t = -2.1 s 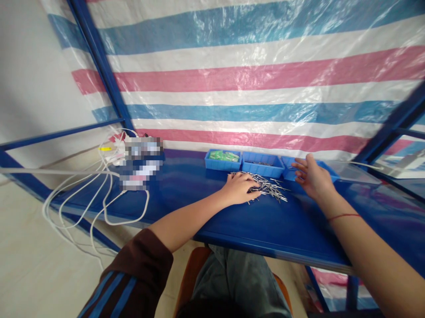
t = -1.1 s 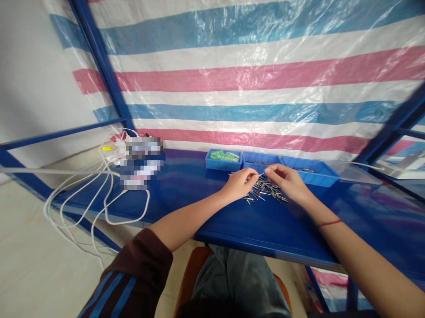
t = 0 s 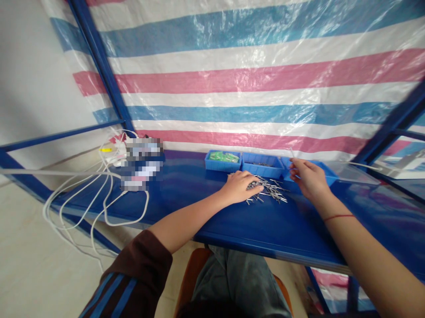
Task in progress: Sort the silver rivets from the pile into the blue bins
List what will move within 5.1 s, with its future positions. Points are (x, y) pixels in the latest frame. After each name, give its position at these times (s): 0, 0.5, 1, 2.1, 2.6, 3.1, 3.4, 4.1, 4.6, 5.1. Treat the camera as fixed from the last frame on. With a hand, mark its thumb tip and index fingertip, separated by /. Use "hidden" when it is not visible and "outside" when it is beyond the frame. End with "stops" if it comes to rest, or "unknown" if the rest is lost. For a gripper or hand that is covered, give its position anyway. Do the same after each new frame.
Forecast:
pile of silver rivets: (266, 189) (266, 189) (266, 189) (266, 189) (266, 189) (266, 189) (266, 189) (260, 187) stops
silver rivet: hidden hidden hidden (262, 174) (261, 173) (270, 162) hidden hidden hidden hidden
left hand: (263, 189)/(260, 182) (259, 192)/(258, 195) (257, 191)/(257, 194) (262, 176)/(259, 178) (261, 177)/(260, 176) (255, 175)/(254, 171) (247, 182)/(250, 180) (252, 212)/(249, 183) (263, 203)/(255, 178) (259, 181)/(258, 174)
right hand: (290, 158)/(290, 163) (299, 158)/(296, 160) (266, 173)/(263, 177) (264, 175)/(263, 176) (262, 174)/(263, 174) (271, 165)/(272, 172) (300, 154)/(293, 164) (265, 201)/(266, 180) (256, 192)/(256, 180) (257, 181)/(252, 182)

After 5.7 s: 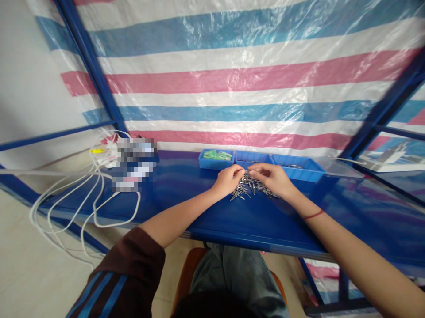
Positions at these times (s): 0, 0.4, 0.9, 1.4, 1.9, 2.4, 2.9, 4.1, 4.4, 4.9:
silver rivet: (247, 171) (249, 170) (269, 158) hidden hidden hidden hidden hidden hidden hidden
left hand: (244, 171)/(245, 174) (249, 173)/(251, 175) (251, 178)/(248, 170) (250, 187)/(248, 188) (249, 173)/(251, 174) (251, 173)/(252, 176) (254, 176)/(255, 176) (250, 188)/(249, 190) (254, 191)/(251, 188) (249, 174)/(248, 177)
right hand: (249, 173)/(247, 170) (249, 171)/(248, 171) (269, 156)/(269, 162) (281, 152)/(275, 162) (249, 178)/(249, 179) (251, 173)/(248, 169) (252, 170)/(253, 170) unknown

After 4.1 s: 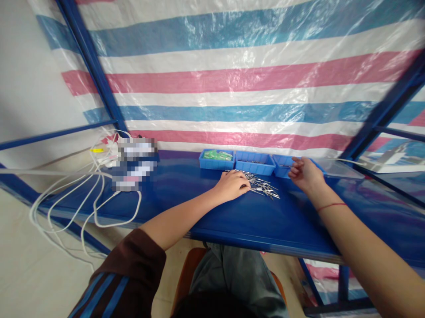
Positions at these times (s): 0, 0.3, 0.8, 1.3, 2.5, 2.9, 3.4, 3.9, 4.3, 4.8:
silver rivet: hidden hidden hidden (253, 173) (291, 155) hidden hidden hidden hidden hidden
left hand: (251, 188)/(250, 190) (254, 191)/(251, 188) (249, 175)/(249, 177) (252, 175)/(254, 178) (255, 190)/(255, 189) (254, 192)/(254, 192) (252, 187)/(249, 191) (254, 190)/(250, 189) (254, 189)/(250, 191) (249, 179)/(248, 181)

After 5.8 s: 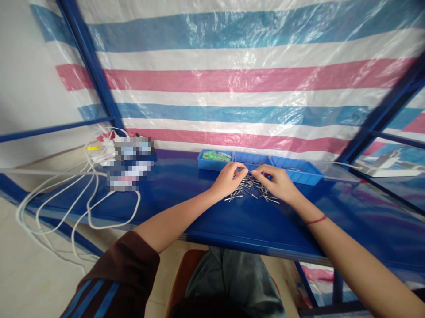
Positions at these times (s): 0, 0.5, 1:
pile of silver rivets: (251, 187) (253, 187) (243, 185)
left hand: (247, 172)/(246, 168) (253, 201)/(249, 180) (254, 200)/(254, 179)
right hand: (253, 172)/(255, 177) (279, 169)/(282, 165) (247, 190)/(243, 184)

